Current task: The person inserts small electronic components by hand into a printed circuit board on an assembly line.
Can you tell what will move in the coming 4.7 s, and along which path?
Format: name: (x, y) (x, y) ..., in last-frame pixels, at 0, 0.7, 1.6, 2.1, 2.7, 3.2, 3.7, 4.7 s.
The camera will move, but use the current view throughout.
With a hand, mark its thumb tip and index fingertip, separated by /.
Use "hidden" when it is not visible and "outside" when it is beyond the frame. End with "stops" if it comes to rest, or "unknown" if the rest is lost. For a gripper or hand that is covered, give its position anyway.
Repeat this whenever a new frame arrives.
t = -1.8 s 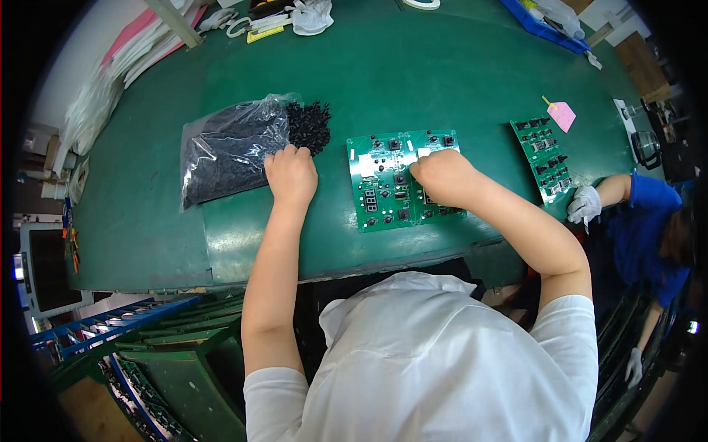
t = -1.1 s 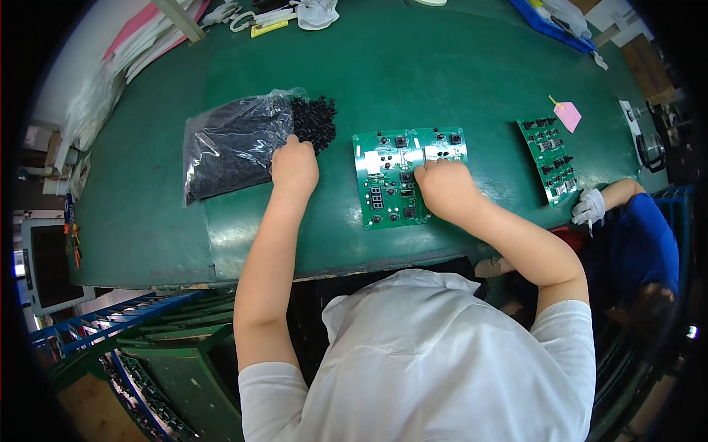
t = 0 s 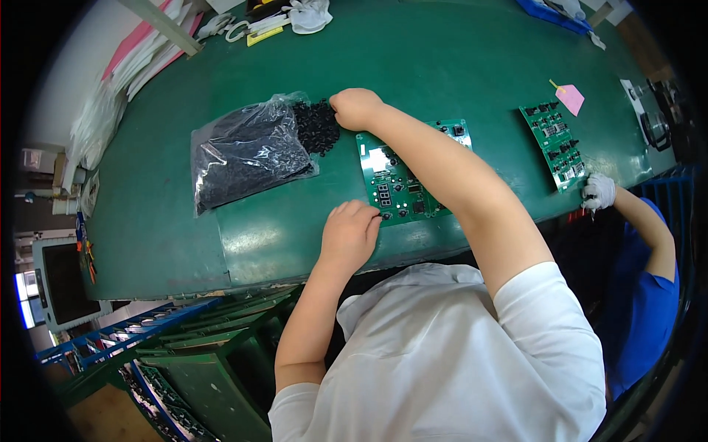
left hand: (378, 218)/(377, 215) (399, 210)/(395, 208) (395, 210)/(394, 209) (397, 218)/(399, 211) (325, 158)/(317, 162) (398, 210)/(398, 206) (403, 206)/(400, 206) (326, 149)/(321, 140)
right hand: (338, 114)/(339, 112) (433, 153)/(432, 152) (434, 185)/(437, 184) (434, 186)/(439, 186) (340, 125)/(342, 124) (334, 134)/(333, 135) (339, 137)/(337, 138) (433, 174)/(432, 171)

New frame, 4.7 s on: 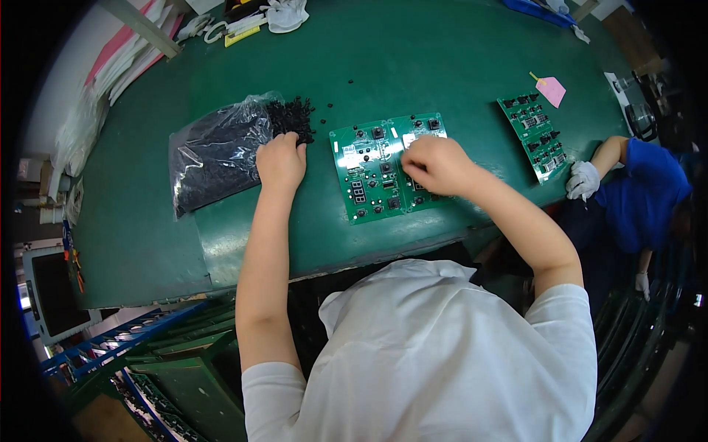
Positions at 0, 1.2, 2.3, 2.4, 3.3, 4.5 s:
left hand: (300, 147)/(295, 138) (351, 218)/(352, 213) (307, 175)/(302, 167) (301, 162)/(298, 155) (358, 214)/(357, 213) (408, 210)/(409, 206)
right hand: (407, 167)/(406, 164) (386, 99)/(389, 100) (341, 119)/(339, 113) (336, 117)/(331, 112) (317, 114)/(309, 105) (440, 196)/(438, 191)

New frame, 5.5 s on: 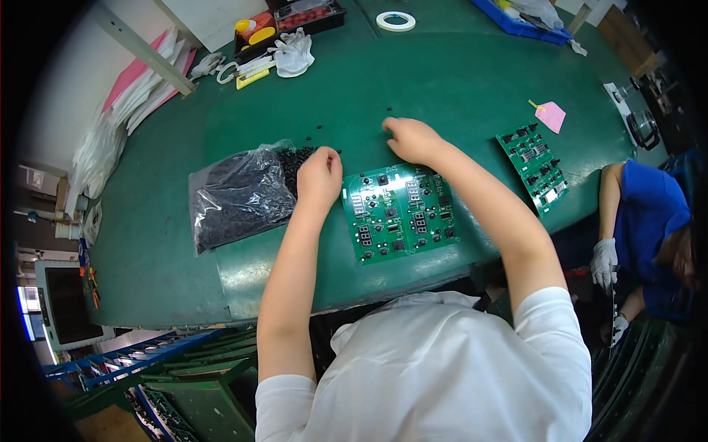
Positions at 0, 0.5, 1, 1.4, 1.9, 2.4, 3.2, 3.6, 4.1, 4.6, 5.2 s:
green circuit board with digit displays: (400, 212) (400, 212) (400, 212) (400, 212) (400, 212) (400, 212) (399, 210) (397, 208) (393, 210) (399, 213) (397, 197)
left hand: (338, 160)/(336, 162) (430, 235)/(430, 233) (427, 238)/(425, 237) (333, 220)/(332, 209) (335, 258)/(333, 255) (367, 259)/(367, 255) (359, 201)/(334, 202) (378, 200)/(341, 203) (361, 194)/(326, 200) (385, 180)/(334, 187) (362, 169)/(325, 178)
right hand: (394, 140)/(389, 133) (401, 133)/(396, 131) (442, 213)/(444, 208) (468, 196)/(469, 196) (460, 227)/(462, 226) (428, 265)/(425, 258) (476, 212)/(476, 213) (474, 206)/(474, 208) (470, 207)/(470, 209) (474, 207)/(474, 210) (482, 190)/(480, 194)

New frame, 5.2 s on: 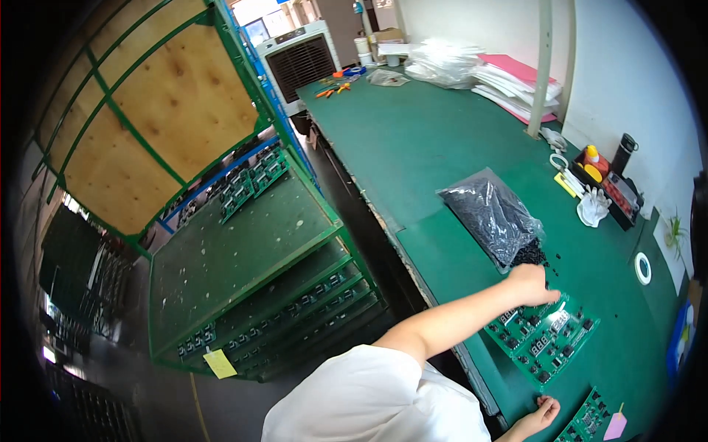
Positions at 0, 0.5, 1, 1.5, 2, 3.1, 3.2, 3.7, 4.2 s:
green circuit board with digit displays: (539, 333) (307, 210) (246, 244) (251, 239) stops
left hand: (554, 297)/(535, 276) (302, 175)/(283, 153) (250, 223)/(247, 196) (258, 214)/(255, 196) (372, 274)/(382, 259) (452, 318)/(456, 315) (456, 320)/(458, 318) (473, 340)/(469, 335) (474, 357)/(486, 352)
right hand: (551, 401)/(546, 401) (551, 397)/(546, 397) (552, 391)/(551, 392) (543, 351)/(542, 353) (531, 324)/(531, 320) (543, 323)/(545, 320) (537, 362)/(543, 360) (521, 415)/(540, 417) (517, 418)/(539, 420)

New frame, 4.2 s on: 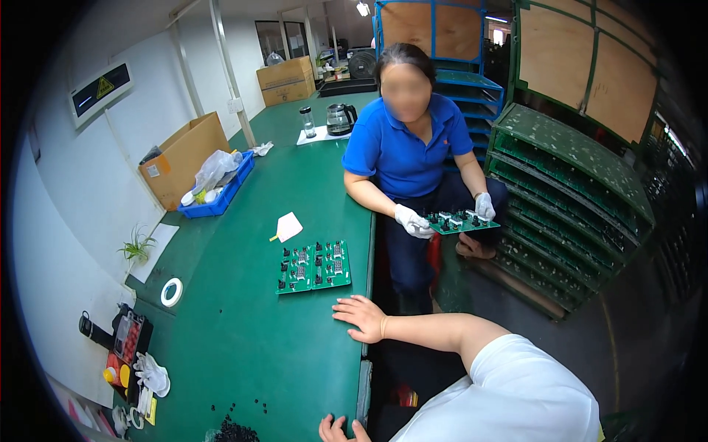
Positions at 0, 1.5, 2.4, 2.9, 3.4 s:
left hand: (355, 423)/(342, 419) (349, 415)/(323, 414) (327, 435)/outside (336, 437)/outside (325, 433)/outside
right hand: (351, 332)/(335, 315) (346, 335)/(335, 321) (355, 317)/(343, 309) (359, 334)/(344, 317) (355, 325)/(340, 311)

